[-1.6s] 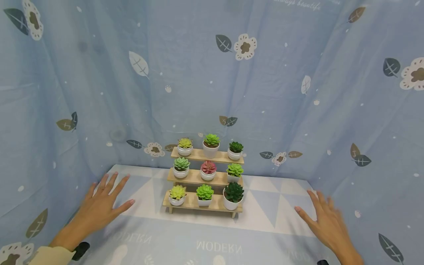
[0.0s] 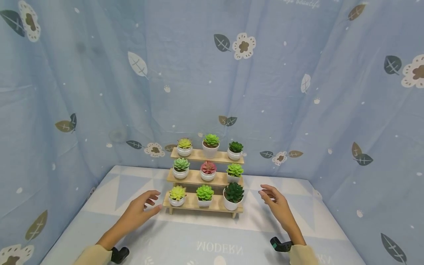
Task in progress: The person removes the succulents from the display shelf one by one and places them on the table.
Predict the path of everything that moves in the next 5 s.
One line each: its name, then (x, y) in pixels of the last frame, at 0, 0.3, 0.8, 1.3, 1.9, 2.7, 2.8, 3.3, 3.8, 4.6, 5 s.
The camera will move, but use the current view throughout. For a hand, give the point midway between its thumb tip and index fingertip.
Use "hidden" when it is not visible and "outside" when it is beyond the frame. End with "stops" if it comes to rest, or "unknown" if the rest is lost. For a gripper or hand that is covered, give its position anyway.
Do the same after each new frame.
yellow-green succulent in round white pot: (177, 197) (177, 197) (177, 197) (177, 197) (177, 197) (177, 196) (177, 196) (177, 195) (172, 195) (155, 202) (148, 206)
left hand: (160, 200) (164, 199) (166, 198) (170, 197) (174, 195) (176, 194) (176, 194) (176, 194) (171, 194) (154, 201) (148, 205)
right hand: (259, 189) (249, 184) (240, 179) stops

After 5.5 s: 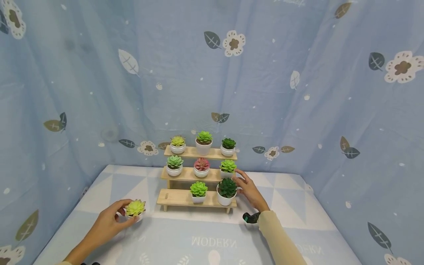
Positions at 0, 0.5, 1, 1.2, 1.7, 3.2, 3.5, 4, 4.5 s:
yellow-green succulent in round white pot: (136, 210) (129, 216) (127, 219) (127, 220) (127, 222) stops
left hand: (135, 209) (128, 215) (126, 220) (126, 221) (125, 223) (154, 195) (166, 195) (176, 196) (184, 194)

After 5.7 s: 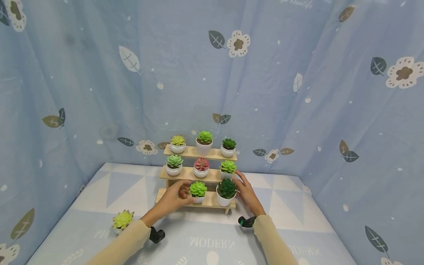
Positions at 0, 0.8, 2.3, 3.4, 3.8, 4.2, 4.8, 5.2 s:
bright green succulent in square white pot: (198, 192) (198, 192) (195, 194) (187, 197) (181, 200) (175, 204) (165, 208) (159, 210)
left hand: (193, 191) (193, 192) (189, 194) (181, 197) (176, 200) (170, 202) (160, 208) (154, 210)

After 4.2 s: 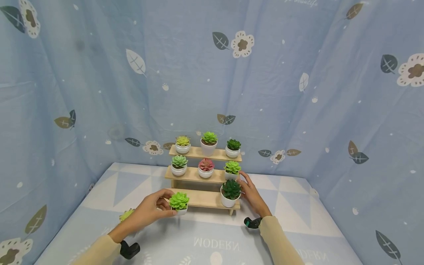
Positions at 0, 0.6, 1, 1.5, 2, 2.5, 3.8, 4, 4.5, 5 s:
bright green succulent in square white pot: (180, 203) (169, 207) (163, 209) (162, 211) (159, 214) (160, 216) stops
left hand: (174, 202) (164, 207) (159, 209) (158, 211) (155, 214) (157, 217) (159, 216) (165, 209) (183, 201) (198, 201)

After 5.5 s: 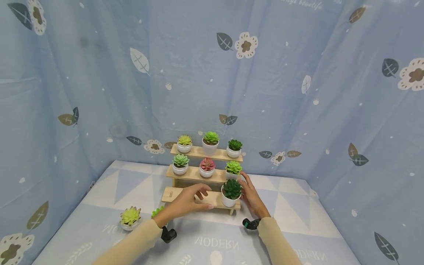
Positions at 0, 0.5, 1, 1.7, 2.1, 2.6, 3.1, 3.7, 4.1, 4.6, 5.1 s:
dark green succulent in large white pot: (231, 193) (231, 193) (231, 193) (231, 192) (230, 192) (230, 195) (227, 195) (219, 198) (215, 200) (209, 204) (200, 208)
left hand: (210, 199) (217, 195) (223, 193) (228, 191) (228, 192) (228, 194) (224, 194) (217, 196) (213, 199) (207, 205) (197, 208)

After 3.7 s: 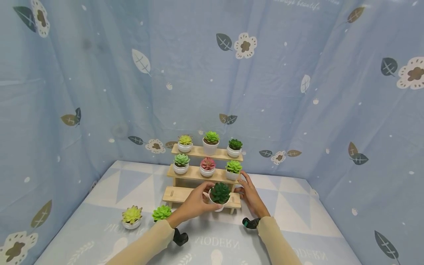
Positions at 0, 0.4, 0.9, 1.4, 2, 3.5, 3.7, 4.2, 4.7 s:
dark green succulent in large white pot: (219, 197) (215, 199) (210, 202) (200, 206) (193, 210) (191, 214) stops
left hand: (218, 195) (213, 198) (207, 203) (198, 207) (191, 211) (189, 216) (188, 216) (186, 214) (184, 207)

